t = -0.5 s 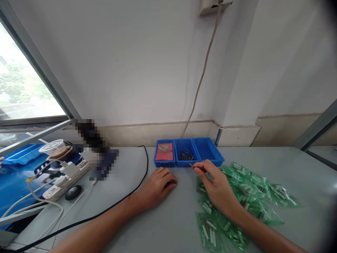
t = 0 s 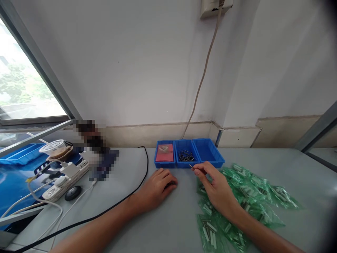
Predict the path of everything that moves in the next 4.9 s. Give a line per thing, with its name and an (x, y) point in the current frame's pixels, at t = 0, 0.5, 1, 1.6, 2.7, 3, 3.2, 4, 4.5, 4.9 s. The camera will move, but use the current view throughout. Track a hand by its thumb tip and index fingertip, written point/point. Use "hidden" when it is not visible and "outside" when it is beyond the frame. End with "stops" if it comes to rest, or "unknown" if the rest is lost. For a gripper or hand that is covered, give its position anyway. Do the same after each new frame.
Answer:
small metal screw: (191, 167) (191, 166) (190, 168) (189, 169) (187, 174) (187, 174) (188, 172) (194, 164) (194, 164) (190, 167)
right hand: (197, 168)/(193, 170) (197, 168)/(192, 170) (196, 170)/(194, 172) (195, 171)/(191, 174) (192, 175)/(192, 178) (192, 175)/(192, 178) (192, 173)/(191, 178) (197, 164)/(196, 173) (198, 163)/(197, 173) (195, 168)/(193, 168)

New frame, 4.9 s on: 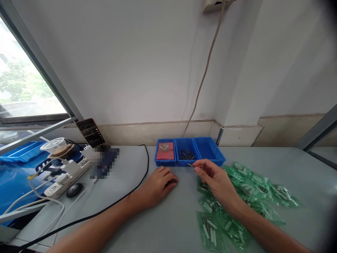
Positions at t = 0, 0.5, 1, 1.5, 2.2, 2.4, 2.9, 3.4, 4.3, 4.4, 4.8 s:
small metal screw: (191, 165) (192, 165) (194, 162) (196, 162) (193, 164) (189, 170) (190, 169) (192, 166) (188, 173) (189, 172) (195, 163)
right hand: (195, 166)/(194, 167) (196, 167)/(193, 168) (198, 164)/(195, 167) (198, 163)/(194, 167) (196, 167)/(194, 169) (194, 172)/(193, 175) (194, 169)/(193, 174) (196, 167)/(193, 175) (195, 173)/(192, 176) (195, 173)/(193, 176) (199, 162)/(203, 175)

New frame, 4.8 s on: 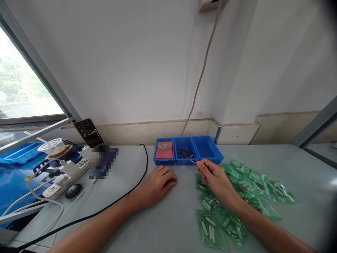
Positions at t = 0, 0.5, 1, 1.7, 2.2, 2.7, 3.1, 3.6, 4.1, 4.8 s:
left hand: (174, 183)/(175, 182) (175, 182)/(176, 182) (175, 182)/(176, 182) (175, 182)/(174, 179) (178, 187)/(166, 177) (174, 182)/(166, 178) (174, 183)/(172, 180) (175, 184)/(174, 182) stops
right hand: (197, 161)/(201, 173) (197, 158)/(198, 168) (197, 159)/(196, 164) (194, 162)/(192, 165) (193, 164)/(192, 169) (192, 165)/(191, 169) (186, 178)/(183, 182) (183, 191)/(178, 192) (183, 190)/(177, 189) (183, 187)/(178, 191)

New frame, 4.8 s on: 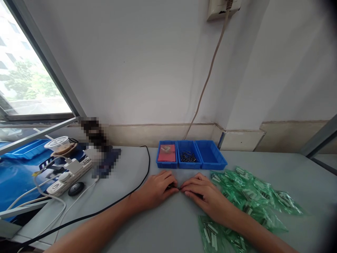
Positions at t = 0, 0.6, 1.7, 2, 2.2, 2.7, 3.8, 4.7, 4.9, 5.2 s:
right hand: (185, 192)/(180, 196) (186, 192)/(178, 191) (185, 194)/(182, 195) (185, 196)/(182, 196) (186, 195)/(183, 196) (189, 193)/(186, 195) (189, 193)/(186, 195) (190, 187)/(188, 192) stops

